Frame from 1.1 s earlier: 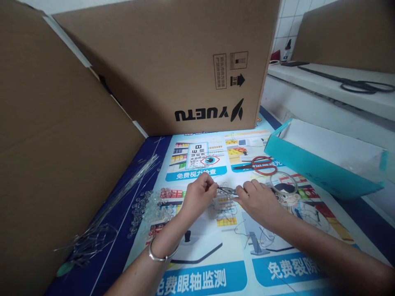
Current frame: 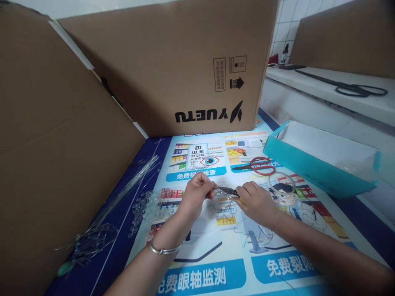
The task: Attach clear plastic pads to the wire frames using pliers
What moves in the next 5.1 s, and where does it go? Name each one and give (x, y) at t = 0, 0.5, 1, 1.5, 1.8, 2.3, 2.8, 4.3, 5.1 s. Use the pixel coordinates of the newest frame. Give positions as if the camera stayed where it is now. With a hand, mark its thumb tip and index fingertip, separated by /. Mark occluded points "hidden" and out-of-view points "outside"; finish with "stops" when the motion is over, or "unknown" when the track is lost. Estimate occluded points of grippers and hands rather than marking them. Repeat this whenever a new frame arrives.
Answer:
left hand: (215, 183)/(210, 185) (217, 184)/(212, 185) (218, 189)/(214, 188) (214, 189)/(213, 189) (214, 184)/(212, 185) (214, 183)/(212, 185) (217, 180)/(216, 182) (217, 181)/(217, 180) (220, 186)/(222, 187)

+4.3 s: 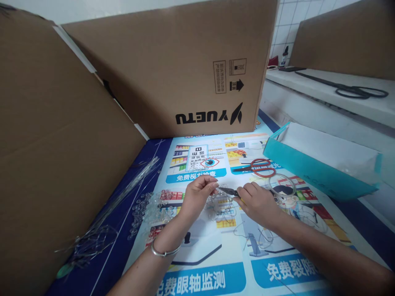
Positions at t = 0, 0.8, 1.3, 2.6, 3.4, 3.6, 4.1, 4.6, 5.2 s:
yellow-handled needle-nose pliers: (236, 193) (233, 199) (234, 198) (233, 198) (237, 202) (238, 201) (237, 202) (239, 195) (238, 195)
left hand: (217, 183)/(216, 182) (220, 189)/(222, 189) (221, 190)/(223, 194) (221, 189)/(218, 195) (223, 195)/(222, 200) (223, 195)/(224, 201) (222, 193)/(226, 194) (211, 181)/(213, 184) (215, 183)/(217, 186)
right hand: (237, 198)/(240, 194) (235, 204)/(238, 198) (236, 202)/(239, 197) (238, 201)/(238, 196) (238, 206)/(241, 207) (238, 206)/(241, 208) (236, 208)/(236, 205) (239, 199)/(241, 199) (238, 201)/(241, 202)

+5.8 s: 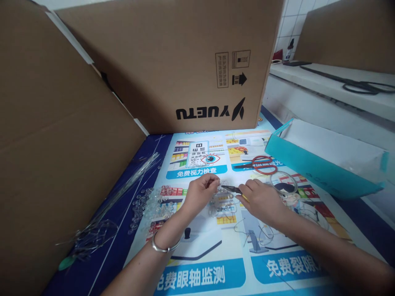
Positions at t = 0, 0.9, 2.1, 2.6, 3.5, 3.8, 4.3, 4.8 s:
left hand: (218, 182)/(220, 182) (217, 182)/(217, 182) (217, 178)/(212, 181) (220, 185)/(216, 186) (218, 188)/(219, 191) (217, 188)/(217, 192) (214, 192)/(218, 196) (219, 190)/(221, 191)

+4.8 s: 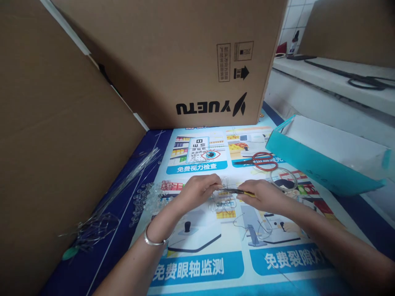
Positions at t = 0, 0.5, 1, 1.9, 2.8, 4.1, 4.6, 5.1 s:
yellow-handled needle-nose pliers: (238, 192) (239, 190) (240, 186) (230, 192) (231, 192) (240, 178) stops
left hand: (219, 185)/(221, 187) (214, 183)/(217, 185) (213, 180)/(213, 184) (215, 182)/(215, 184) (216, 182)/(214, 184) (210, 173)/(207, 174) stops
right hand: (240, 196)/(240, 195) (240, 194)/(242, 190) (240, 190)/(241, 185) (233, 197)/(236, 193) (233, 197)/(237, 195) (239, 184)/(240, 174) stops

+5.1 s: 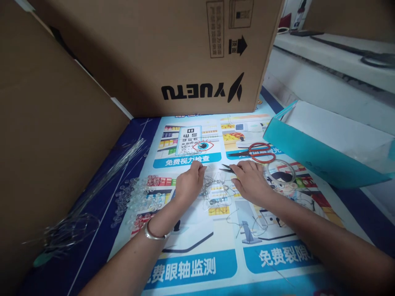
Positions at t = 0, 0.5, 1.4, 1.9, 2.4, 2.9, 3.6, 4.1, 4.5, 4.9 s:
wire frame with clear plastic pads: (215, 189) (215, 189) (209, 193) stops
left hand: (204, 169)/(201, 169) (202, 169)/(199, 170) (198, 175)/(197, 179) (188, 171)/(187, 176) (189, 170)/(191, 173) (205, 181)/(205, 181) (200, 182)/(198, 185) (202, 186)/(198, 188) (202, 185)/(200, 186) (202, 186)/(201, 188)
right hand: (235, 179)/(232, 166) (236, 181)/(231, 170) (221, 210)/(218, 210) (222, 209)/(219, 209) (222, 208)/(219, 209) (224, 209)/(220, 209) (223, 209)/(219, 208) (224, 210)/(215, 208) stops

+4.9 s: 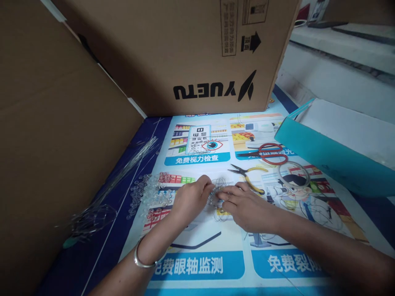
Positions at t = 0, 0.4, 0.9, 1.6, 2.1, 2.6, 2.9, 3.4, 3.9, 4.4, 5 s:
wire frame with clear plastic pads: (217, 194) (217, 194) (218, 195) (218, 197) (218, 197) (218, 198) (218, 197) (219, 198) (222, 200) stops
left hand: (211, 186)/(210, 187) (212, 186)/(211, 188) (213, 187)/(211, 188) (215, 188)/(212, 191) (215, 186)/(212, 191) (215, 188)/(214, 192) stops
right hand: (233, 210)/(221, 208) (233, 211)/(222, 208) (233, 212)/(221, 207) (233, 211)/(221, 206) (234, 211)/(222, 207) (234, 212)/(223, 207) (234, 211)/(223, 207) (234, 214)/(225, 209) (233, 199)/(237, 184) (231, 192)/(234, 194) (232, 192)/(235, 193)

